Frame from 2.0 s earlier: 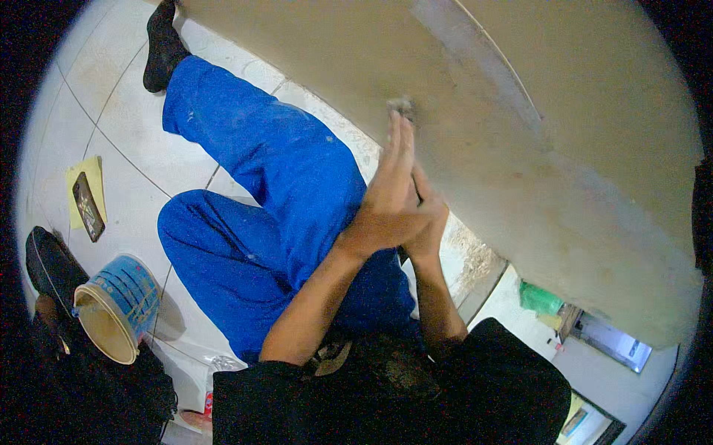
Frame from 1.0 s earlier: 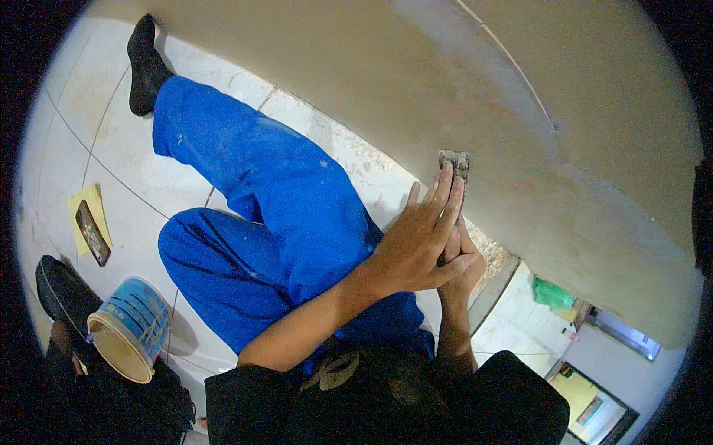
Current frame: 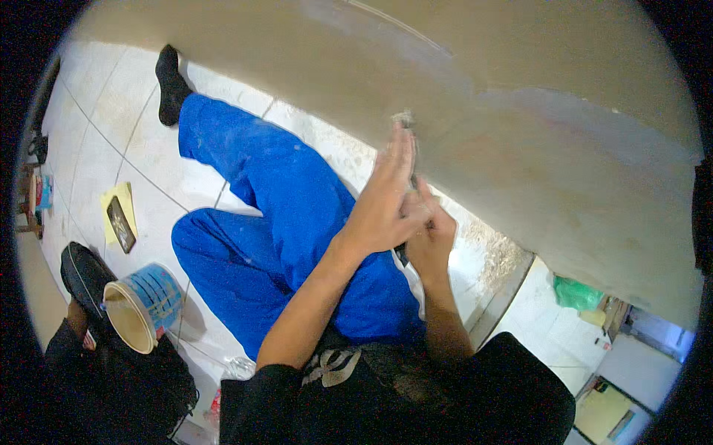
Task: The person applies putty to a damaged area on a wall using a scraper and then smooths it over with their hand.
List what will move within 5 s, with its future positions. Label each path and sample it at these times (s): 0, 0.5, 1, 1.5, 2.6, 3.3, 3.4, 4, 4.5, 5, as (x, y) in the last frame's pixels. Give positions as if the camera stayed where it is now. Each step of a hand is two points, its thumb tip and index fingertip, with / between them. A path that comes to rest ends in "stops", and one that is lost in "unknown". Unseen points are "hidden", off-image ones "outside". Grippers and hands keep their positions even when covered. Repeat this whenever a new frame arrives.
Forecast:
metal putty scraper: (413, 172) (413, 163) (414, 172) (351, 120) (423, 152) (405, 146) (394, 154) (325, 82) (401, 160) (316, 99)
left hand: (427, 196)/(394, 125) (427, 185)/(394, 120) (422, 183)/(390, 121) (376, 130)/(329, 92) (439, 192)/(399, 103) (424, 180)/(384, 95) (415, 176)/(380, 93) (362, 93)/(314, 61) (411, 175)/(384, 115) (326, 107)/(298, 68)
right hand: (407, 201)/(411, 180) (410, 187)/(415, 168) (408, 200)/(410, 182) (359, 145)/(363, 124) (426, 185)/(429, 169) (400, 181)/(404, 166) (389, 185)/(391, 169) (346, 117)/(348, 100) (401, 194)/(402, 172) (332, 133)/(336, 109)

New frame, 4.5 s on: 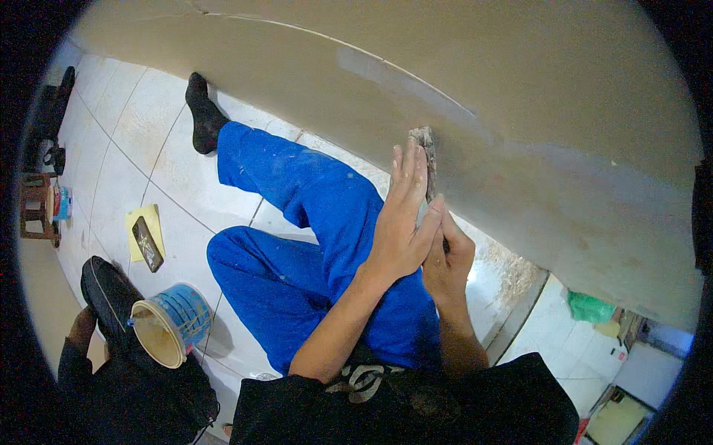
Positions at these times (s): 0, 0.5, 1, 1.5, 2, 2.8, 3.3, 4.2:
metal putty scraper: (432, 189) (355, 131) (429, 178) (343, 131) (416, 166) (426, 177) (439, 180) (355, 109)
left hand: (441, 203)/(417, 148) (365, 140)/(338, 100) (438, 190)/(414, 135) (358, 133)/(331, 94) (420, 169)/(394, 116) (429, 179)/(410, 122) (440, 174)/(419, 124) (360, 121)/(335, 84)
right hand: (431, 219)/(431, 199) (371, 163)/(373, 141) (426, 224)/(434, 197) (351, 167)/(360, 141) (414, 199)/(416, 180) (422, 214)/(427, 193) (436, 211)/(437, 186) (359, 150)/(361, 131)

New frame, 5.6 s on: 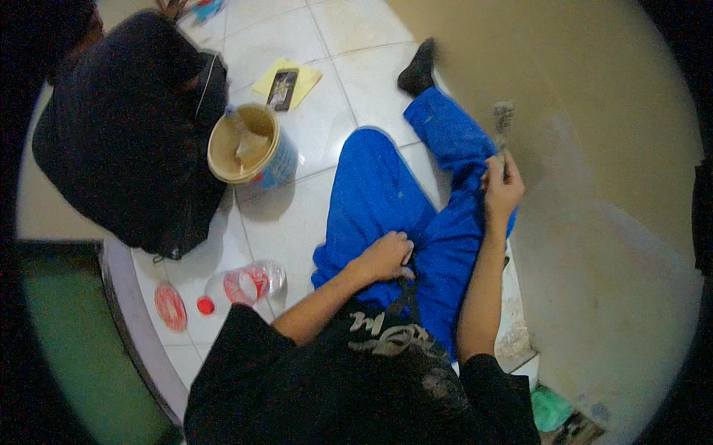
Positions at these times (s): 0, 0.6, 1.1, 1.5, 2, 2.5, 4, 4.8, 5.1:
metal putty scraper: (501, 142) (502, 141) (504, 143) (503, 144) (490, 143) (497, 153) (406, 92) (404, 107) (412, 107)
left hand: (408, 282)/(403, 263) (398, 287)/(411, 266) (392, 291)/(412, 272) (397, 289)/(403, 277) (396, 269)/(404, 265) (402, 271)/(404, 250) (396, 261)/(405, 259) (400, 259)/(398, 245) (404, 254)/(400, 255)
right hand: (490, 161)/(496, 153) (491, 159)/(503, 150) (495, 158)/(505, 150) (492, 159)/(500, 153) (481, 162)/(488, 153) (489, 171)/(496, 165) (409, 109)/(409, 97) (408, 125)/(409, 110) (414, 122)/(416, 114)

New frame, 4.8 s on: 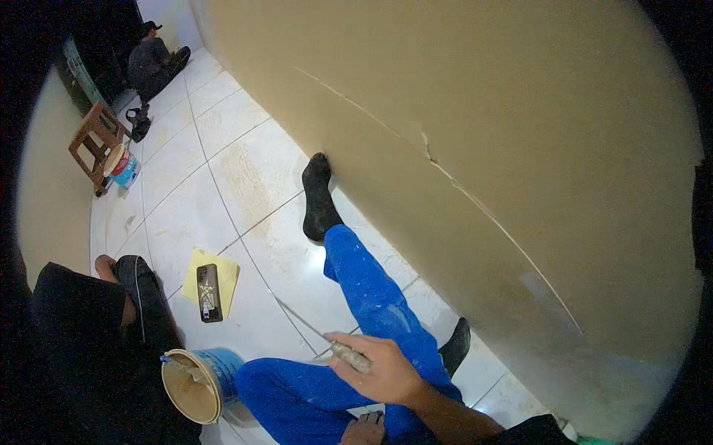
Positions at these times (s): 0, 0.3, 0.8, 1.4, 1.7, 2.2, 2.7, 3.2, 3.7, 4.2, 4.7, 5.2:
metal putty scraper: (323, 336) (337, 313) (360, 298) (353, 297) (349, 300) (327, 324) (498, 351) (530, 361) (525, 353) (521, 335) (507, 328) (524, 361)
left hand: (390, 424)/(385, 408) (389, 429)/(388, 423) (388, 441)/(388, 436) outside outside outside (374, 424)/(376, 412) (535, 388)/(537, 328) (536, 369)/(522, 310) (537, 339)/(510, 296) (522, 337)/(494, 292) (538, 374)/(520, 322)
right hand: (333, 362)/(330, 334) (343, 337)/(346, 315) (365, 319)/(369, 301) (359, 319)/(362, 302) (355, 320)/(358, 304) (343, 350)/(339, 331) (496, 379)/(495, 360) (515, 392)/(526, 366) (518, 382)/(520, 367) (522, 363)/(518, 352) (504, 355)/(503, 342) (521, 380)/(520, 368)

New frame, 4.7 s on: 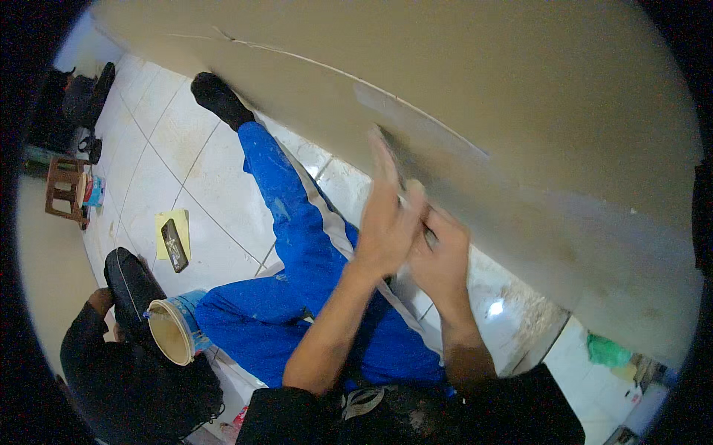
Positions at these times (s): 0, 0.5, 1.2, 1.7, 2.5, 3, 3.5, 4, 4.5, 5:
metal putty scraper: (404, 185) (448, 229) (426, 219) (396, 174) (415, 210) (414, 217) (376, 224) (325, 365) outside (282, 339)
left hand: (423, 192)/(377, 145) (467, 247)/(424, 175) (444, 228)/(410, 161) (410, 164)/(389, 140) (435, 211)/(396, 152) (426, 212)/(401, 156) (410, 245)/(380, 177) (342, 269)/(338, 243) (170, 390)/(195, 407) (271, 246)/(274, 268)
right hand: (414, 222)/(411, 205) (452, 257)/(452, 242) (428, 253)/(426, 258) (414, 204)/(411, 187) (408, 241)/(413, 220) (396, 248)/(399, 243) (373, 245)/(368, 227) (310, 424)/(318, 384) outside (318, 433)/(282, 409)

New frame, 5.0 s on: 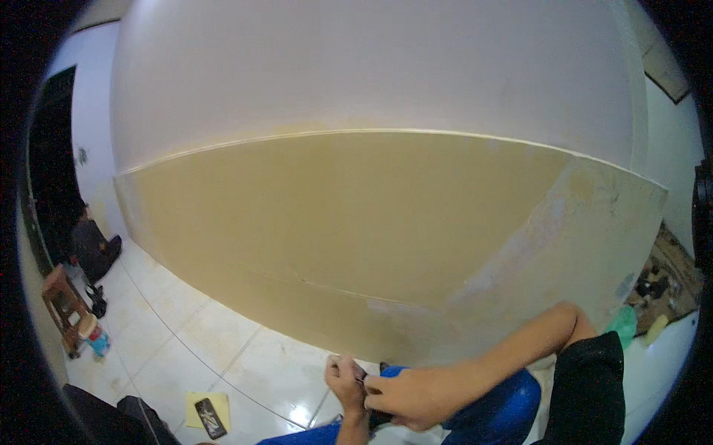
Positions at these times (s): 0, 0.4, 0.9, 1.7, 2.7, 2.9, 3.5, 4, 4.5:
metal putty scraper: (363, 380) (383, 393) (415, 387) (408, 365) (393, 350) (386, 330) (391, 334) (389, 320) (385, 321)
left hand: (346, 354)/(347, 367) (364, 378)/(361, 390) (400, 374)/(393, 386) (398, 349)/(387, 360) (382, 331)/(368, 350) (379, 315)/(367, 329) (371, 328)/(366, 328) (371, 320)/(361, 309) (392, 328)/(368, 305)
right hand: (399, 420)/(374, 406) (399, 393)/(385, 391) (433, 387)/(427, 387) (415, 368)/(418, 377) (418, 358)/(411, 354) (417, 340)/(408, 331) (414, 345)/(405, 334) (407, 338)/(404, 329) (395, 333)/(394, 325)

